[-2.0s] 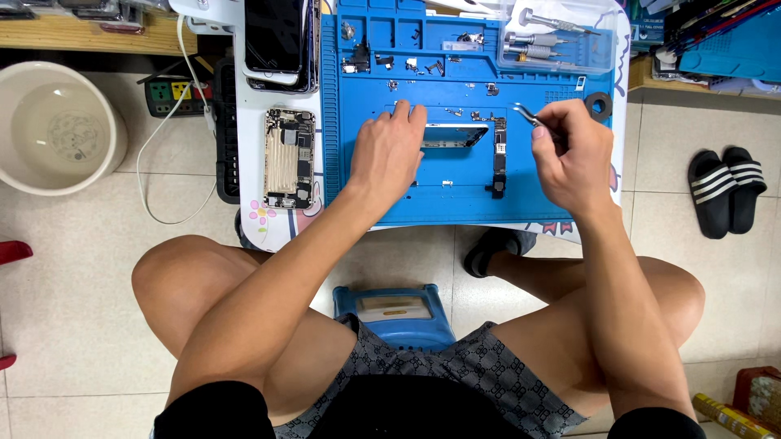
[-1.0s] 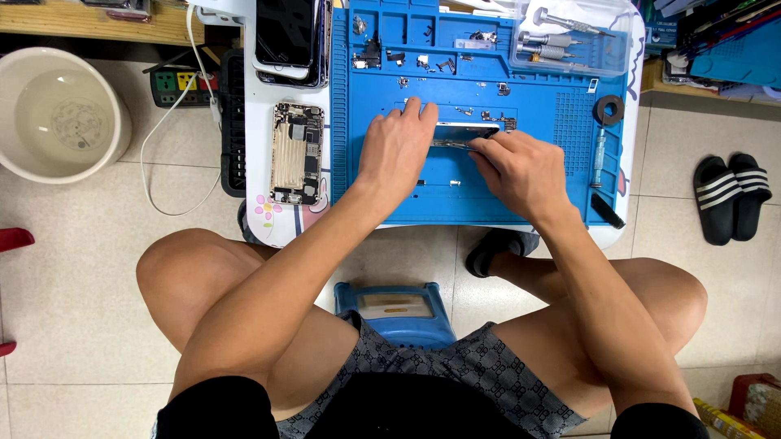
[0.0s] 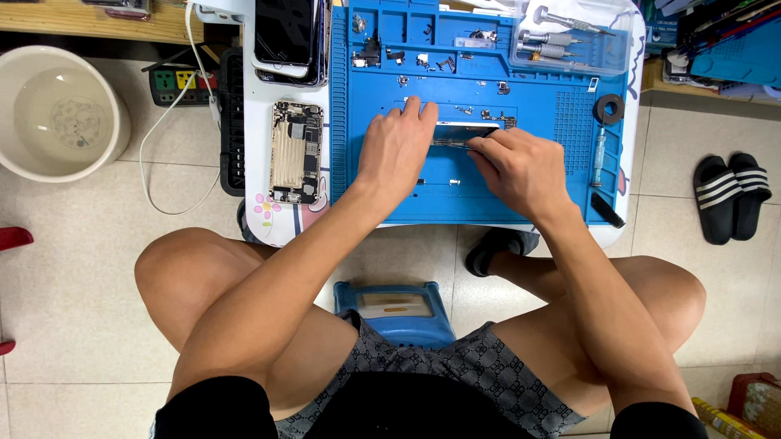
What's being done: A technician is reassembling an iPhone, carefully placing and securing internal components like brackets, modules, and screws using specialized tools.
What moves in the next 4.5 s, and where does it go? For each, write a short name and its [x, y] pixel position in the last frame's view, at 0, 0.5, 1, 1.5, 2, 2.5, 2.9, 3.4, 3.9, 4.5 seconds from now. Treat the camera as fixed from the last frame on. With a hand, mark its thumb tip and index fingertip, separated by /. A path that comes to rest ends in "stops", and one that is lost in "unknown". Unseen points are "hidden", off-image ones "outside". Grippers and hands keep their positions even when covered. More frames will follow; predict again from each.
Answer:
curved metal tweezers: [467, 145] [536, 108] [502, 68] [497, 72] [496, 74] [492, 73] [496, 74] [498, 74] [527, 58] [552, 135]
left hand: [412, 136]/[427, 113] [411, 137]/[426, 116] [395, 149]/[420, 126] [396, 152]/[420, 125] [422, 148]/[422, 124] [424, 150]/[423, 123] [424, 149]/[422, 122] [423, 149]/[421, 124] [394, 147]/[420, 126] [418, 151]/[425, 116]
right hand: [476, 146]/[472, 148] [527, 105]/[518, 105] [509, 70]/[508, 66] [493, 70]/[494, 64] [493, 74]/[493, 68] [489, 73]/[487, 66] [494, 74]/[493, 68] [496, 74]/[495, 68] [536, 72]/[514, 66] [535, 122]/[539, 114]

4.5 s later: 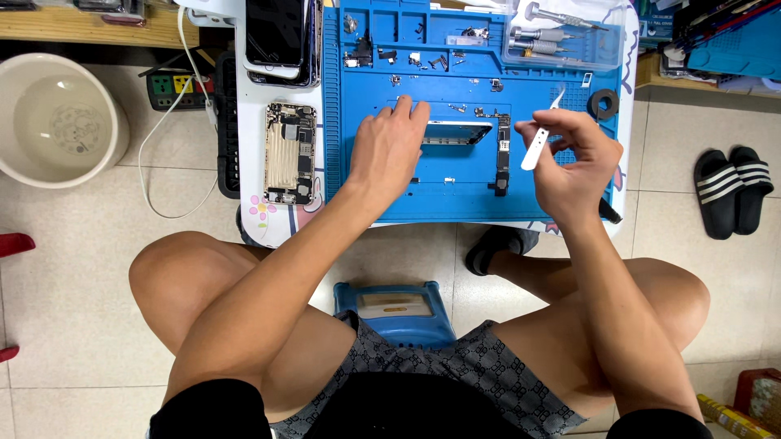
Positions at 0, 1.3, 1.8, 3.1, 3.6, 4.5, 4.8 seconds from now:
curved metal tweezers: [543, 132] [469, 150] [461, 154] [571, 78] [540, 62] [535, 63] [533, 63]
left hand: [413, 151]/[418, 115] [405, 141]/[417, 114] [403, 137]/[419, 116] [390, 144]/[414, 122] stops
right hand: [526, 119]/[530, 110] [457, 150]/[455, 146] [443, 151]/[443, 149] [553, 65]/[543, 77] [522, 52]/[515, 65] [517, 54]/[512, 60] [516, 56]/[516, 57]

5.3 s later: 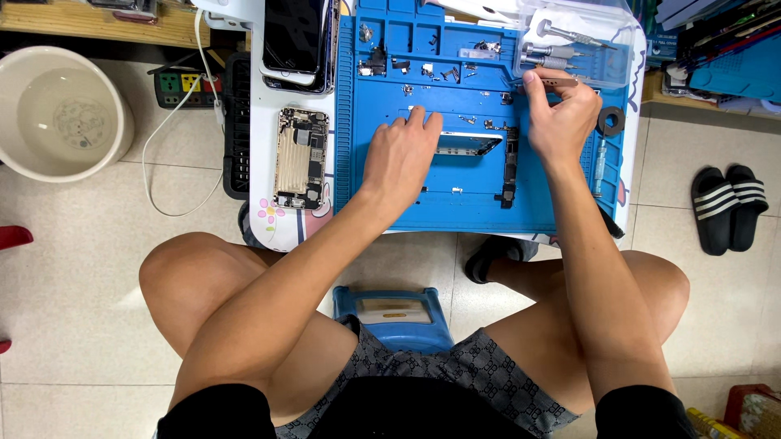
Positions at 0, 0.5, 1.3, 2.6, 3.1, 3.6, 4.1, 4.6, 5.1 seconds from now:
curved metal tweezers: [549, 82] [586, 109] [520, 153] [477, 166] [540, 133] [547, 87] [535, 88] stops
left hand: [399, 156]/[426, 132] [439, 162]/[428, 130] [435, 163]/[431, 128] [417, 152]/[430, 133] [422, 157]/[429, 134] [424, 157]/[427, 135] [427, 156]/[427, 135] stops
right hand: [530, 72]/[526, 75] [579, 96]/[566, 99] [503, 143]/[496, 152] [462, 164]/[458, 161] [517, 121]/[507, 122] [531, 77]/[526, 74] [517, 78]/[515, 74] stops

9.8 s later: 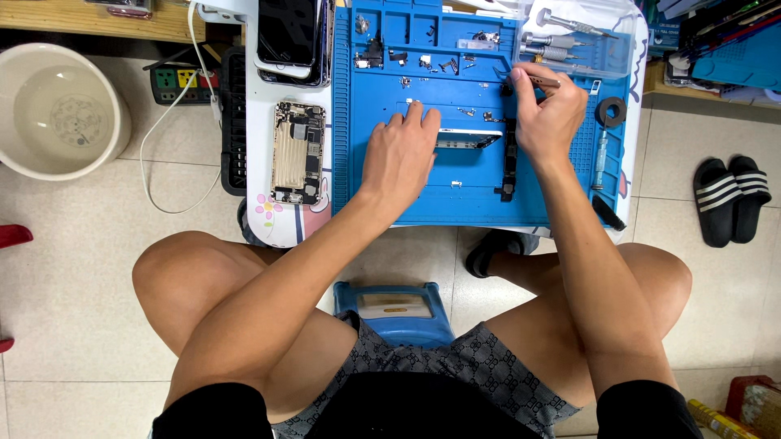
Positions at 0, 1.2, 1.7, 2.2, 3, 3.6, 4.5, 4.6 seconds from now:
curved metal tweezers: [533, 78] [534, 77] [536, 78] [539, 77] [539, 78] [539, 78] [577, 108] [570, 108]
right hand: [519, 69]/[514, 66] [519, 70]/[514, 68] [522, 69]/[515, 70] [526, 67]/[520, 66] [526, 67]/[519, 66] [526, 67]/[518, 69] [582, 91]/[563, 81] [578, 109]/[562, 100]

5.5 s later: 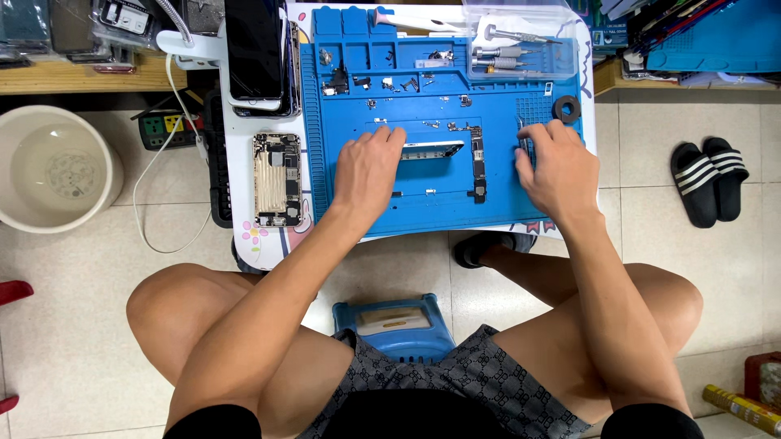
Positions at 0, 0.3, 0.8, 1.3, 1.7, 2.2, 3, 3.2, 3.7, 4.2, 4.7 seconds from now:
silver iPhone rear housing: [419, 151] [424, 148] [437, 130] [410, 145] [359, 180] [364, 185] [381, 162] [396, 156] [423, 143] [432, 161] [429, 164]
curved metal tweezers: [525, 137] [538, 151] stops
light blue precision screwdriver: [563, 154] [563, 154] [563, 154] [563, 154] [563, 154] [566, 150] [621, 113] [624, 89] [662, 64] [626, 39] [634, 68]
left hand: [385, 154]/[395, 145] [392, 149]/[401, 155] [416, 124]/[409, 105] [392, 136]/[391, 141] [360, 153]/[342, 184] [367, 157]/[338, 188] [384, 132]/[353, 160] [407, 132]/[375, 154] [436, 147]/[424, 143] [450, 164]/[438, 154] [447, 167]/[431, 146]
right hand: [521, 149]/[522, 139] [471, 163]/[469, 135] [472, 137]/[459, 137] [467, 145]/[455, 165] [613, 100]/[597, 118] [560, 164]/[578, 136] [627, 115]/[623, 115] [635, 86]/[629, 85] [679, 51]/[661, 55] [637, 40]/[609, 93] [638, 48]/[637, 93]

